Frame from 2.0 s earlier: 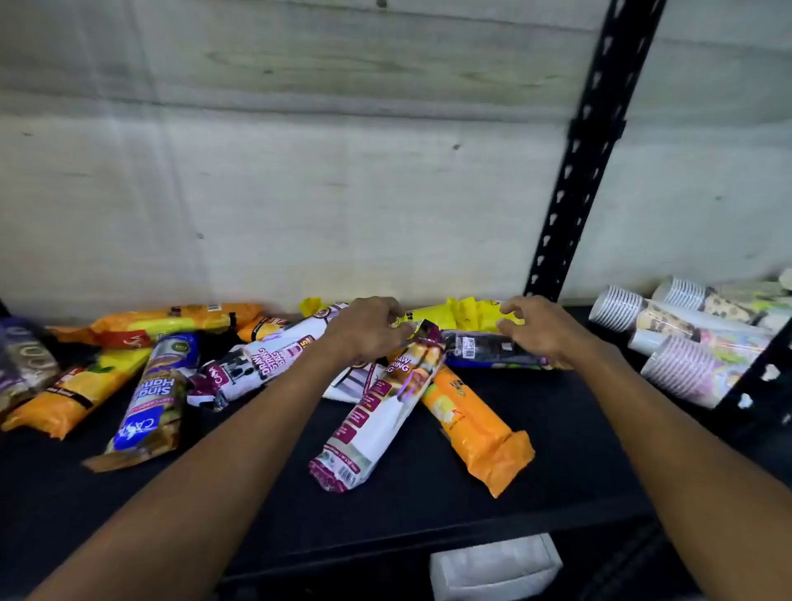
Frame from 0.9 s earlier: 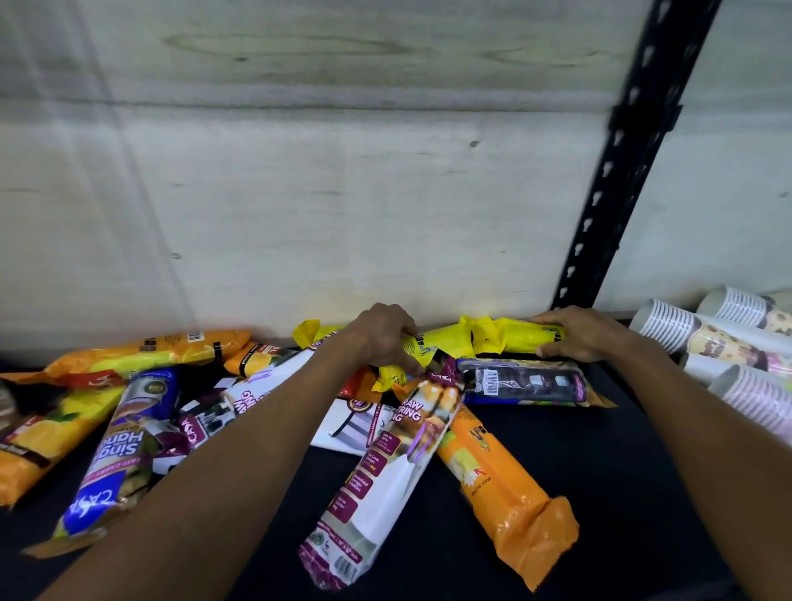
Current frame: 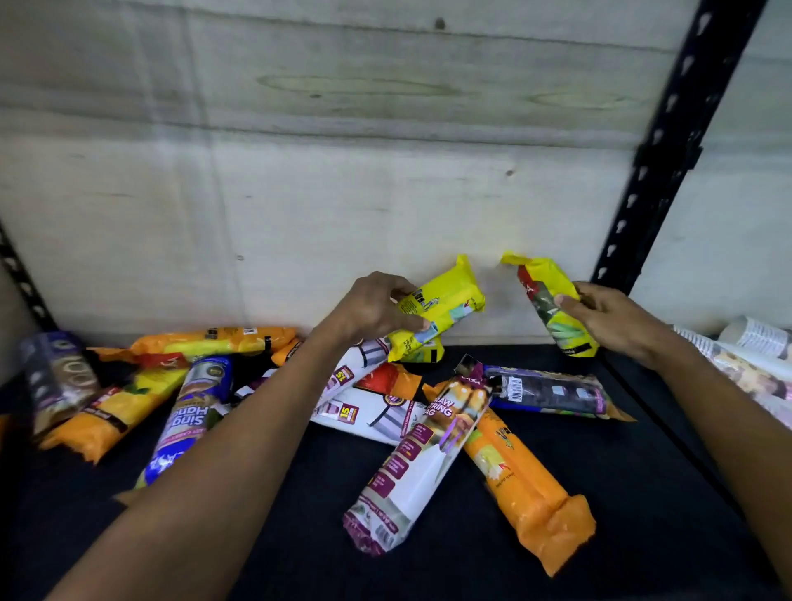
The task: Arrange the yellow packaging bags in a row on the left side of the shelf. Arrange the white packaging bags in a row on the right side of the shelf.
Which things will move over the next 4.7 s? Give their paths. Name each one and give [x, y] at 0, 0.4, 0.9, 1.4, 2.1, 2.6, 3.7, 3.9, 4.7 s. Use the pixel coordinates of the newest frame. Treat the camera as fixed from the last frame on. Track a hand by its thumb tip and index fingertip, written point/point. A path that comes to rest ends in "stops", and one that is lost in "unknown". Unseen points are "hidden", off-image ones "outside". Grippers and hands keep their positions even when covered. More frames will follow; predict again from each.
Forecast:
yellow garbage bag pack, barcode side: [429, 310] [314, 335] [103, 431] [32, 485] [55, 499] [61, 495] stops
yellow garbage bag pack, red logo: [553, 305] [455, 298] [230, 368] [152, 428] [166, 465] [155, 449] stops
white and purple drawstring bag pack: [417, 459] [417, 459] [417, 459] [417, 459] [417, 459] [417, 459] [414, 474] [417, 471] [595, 436]
left hand: [427, 326]/[416, 295] [321, 350]/[293, 335] [132, 430]/[90, 455] [57, 488]/[2, 470] [49, 491]/[24, 477] [124, 425]/[94, 411] [333, 400]/[316, 362] [332, 396]/[315, 359] [359, 386]/[339, 359]
right hand: [555, 297]/[544, 296] [472, 289]/[448, 314] [167, 375]/[211, 383] [93, 428]/[141, 427] [106, 461]/[162, 446] [201, 407]/[222, 428] [393, 424]/[451, 375] [392, 427]/[443, 381] [562, 406]/[599, 363]

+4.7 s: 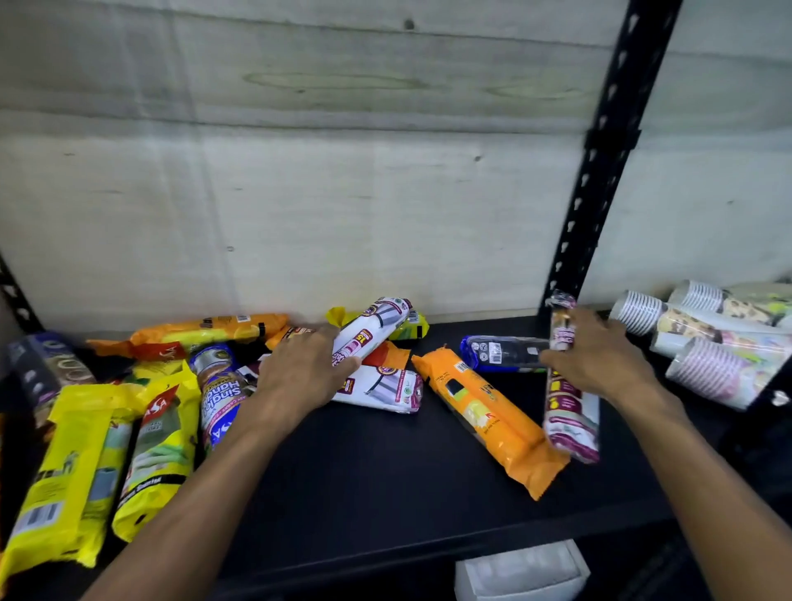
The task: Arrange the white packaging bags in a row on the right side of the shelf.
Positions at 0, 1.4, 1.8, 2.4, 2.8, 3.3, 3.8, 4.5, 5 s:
white and purple drawstring bag pack: [569, 390] [624, 450] [624, 450] [624, 450] [624, 450] [624, 450] [617, 424] [611, 411] [617, 405]
white and purple drawstring bag pack: [353, 343] [361, 356] [334, 371] stops
blue garbage bag pack: [507, 353] [503, 351] [493, 334] [500, 319] [494, 317] [505, 313] [494, 315] stops
left hand: [358, 353]/[337, 333] [375, 362]/[349, 330] [468, 346]/[459, 305] [470, 308]/[458, 304] [453, 311]/[439, 306] [469, 310]/[453, 305] [638, 442]/[620, 416] [643, 452]/[651, 429] [580, 411]/[583, 381]
right hand: [538, 358]/[567, 320] [511, 371]/[497, 330] [503, 350]/[489, 318] [522, 316]/[526, 304] [519, 313]/[524, 303] [537, 313]/[551, 306] [613, 358]/[644, 370] [579, 361]/[577, 345] [562, 333]/[564, 336]

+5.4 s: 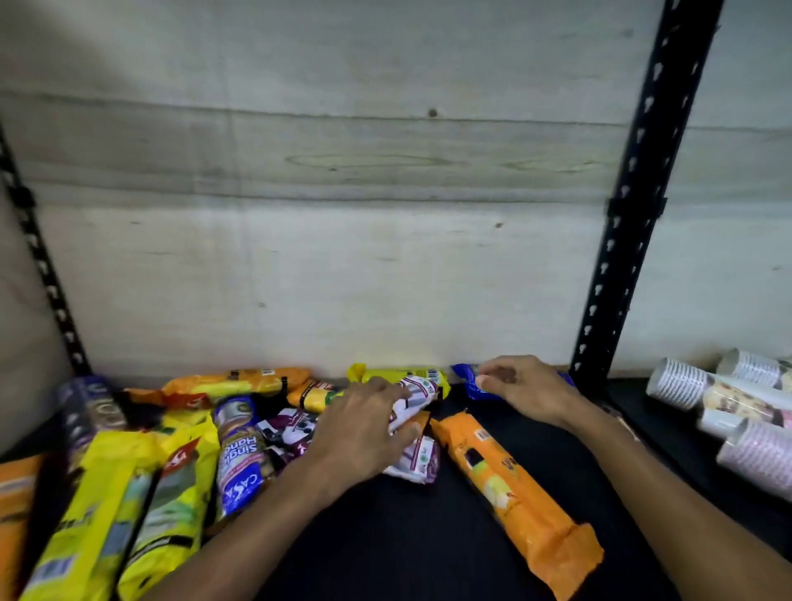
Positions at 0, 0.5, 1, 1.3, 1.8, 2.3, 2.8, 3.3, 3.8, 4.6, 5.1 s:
white and purple drawstring bag pack: [670, 497] [709, 513] stops
white and purple drawstring bag pack: [398, 403] [364, 423] [434, 385] [535, 392] [599, 457] [614, 479] [614, 492] [604, 502] stops
white and purple drawstring bag pack: [415, 459] [415, 459] [415, 459] [415, 459] [415, 459] [415, 459] [415, 459] [359, 447] [346, 471] [353, 466] [482, 440]
left hand: [423, 420]/[414, 385] [360, 464]/[336, 412] [387, 406]/[394, 357] [481, 394]/[470, 349] [548, 409]/[536, 393] [572, 433]/[559, 404] [541, 412]/[535, 396] [380, 437]/[374, 415] [378, 444]/[361, 447] [373, 445]/[352, 408] [513, 433]/[485, 388]
right hand: [476, 379]/[476, 375] [393, 375]/[407, 372] [482, 374]/[482, 377] [592, 401]/[581, 388] [604, 474]/[612, 462] [606, 499]/[640, 502] [560, 444]/[568, 428] [560, 435]/[565, 409] [564, 435]/[568, 409] [559, 436]/[563, 416] [496, 388]/[479, 407]

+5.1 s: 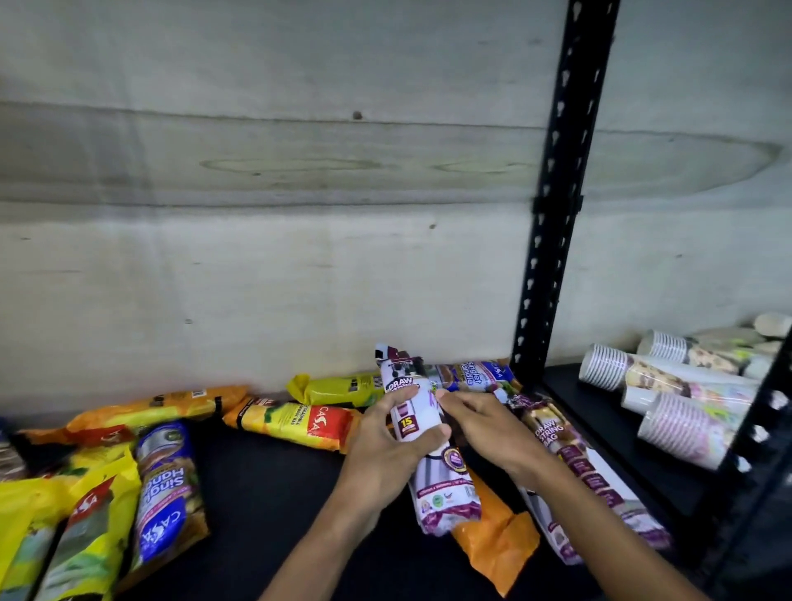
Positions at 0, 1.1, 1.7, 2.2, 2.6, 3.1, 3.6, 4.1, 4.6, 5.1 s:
white and purple drawstring bag pack: [594, 471] [594, 471] [594, 471] [594, 471] [594, 471] [602, 499] [599, 474] [595, 473] [602, 476] [589, 475]
white and purple drawstring bag pack: [423, 444] [577, 467] [574, 468] [495, 461] [486, 471] stops
left hand: [451, 433]/[424, 390] [393, 502]/[385, 466] [393, 510]/[386, 466] [391, 503]/[385, 467] [383, 497]/[373, 466] stops
right hand: [436, 389]/[422, 409] [563, 413]/[574, 450] [521, 442]/[556, 427] [451, 437]/[485, 428] [445, 446]/[476, 427] [535, 416]/[562, 435] [545, 429]/[574, 441] [571, 423]/[595, 452] [594, 427]/[596, 444] [565, 414]/[569, 441]

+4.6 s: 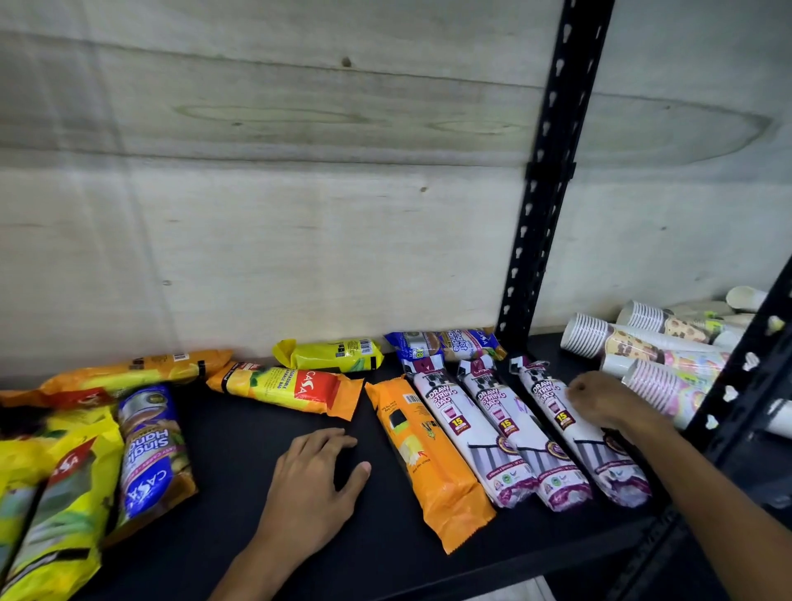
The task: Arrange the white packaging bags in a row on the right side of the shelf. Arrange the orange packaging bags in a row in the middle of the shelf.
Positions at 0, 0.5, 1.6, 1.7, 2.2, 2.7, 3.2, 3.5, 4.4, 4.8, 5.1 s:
white and purple drawstring bag pack: [579, 434] [568, 433] [562, 411] hidden hidden hidden hidden hidden hidden hidden hidden
white and purple drawstring bag pack: [469, 434] [469, 434] [480, 422] [488, 404] [556, 429] [556, 431] [551, 424] [553, 426] [549, 420] stops
left hand: [369, 457]/[360, 429] [370, 456]/[360, 428] [369, 456]/[359, 426] [368, 455]/[359, 426] [370, 457]/[360, 430] [486, 409]/[470, 382] [532, 406]/[513, 395] [542, 408]/[507, 380] [487, 390]/[467, 377] [383, 392]/[390, 375] [400, 397]/[413, 385]
right hand: [573, 390]/[573, 407] [547, 378]/[550, 403] [444, 392]/[475, 390] [454, 377]/[490, 376] [508, 402]/[550, 391] [535, 381]/[543, 405] [524, 390]/[535, 409] [525, 390]/[529, 402] [512, 375]/[525, 380] [402, 446]/[441, 416] [403, 505]/[439, 416]

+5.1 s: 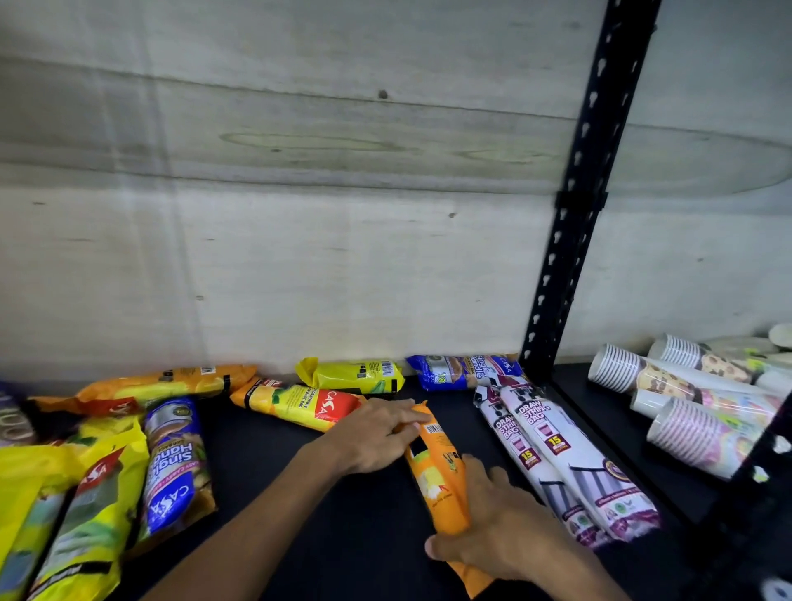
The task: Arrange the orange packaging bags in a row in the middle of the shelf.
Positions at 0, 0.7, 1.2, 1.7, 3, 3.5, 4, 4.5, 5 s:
orange garbage bag pack: [445, 489] [453, 414] [441, 450] [438, 468] [461, 498] [472, 483] stops
orange garbage bag pack: [301, 404] [301, 404] [301, 404] [301, 404] [301, 404] [299, 406] [362, 402] [401, 449] [426, 474]
left hand: [422, 424]/[435, 412] [445, 466]/[437, 439] [432, 493]/[416, 450] [405, 515]/[399, 459] [381, 527]/[381, 470] [342, 516]/[332, 461] [330, 426]/[311, 388] [403, 442]/[396, 437] [436, 470]/[412, 466]
right hand: [422, 541]/[461, 447] [445, 337]/[472, 323] [414, 382]/[450, 363] [409, 407]/[433, 385] [426, 435]/[440, 405] [313, 437]/[335, 387] [391, 419]/[378, 371] [430, 395]/[417, 353] [414, 404]/[412, 385]

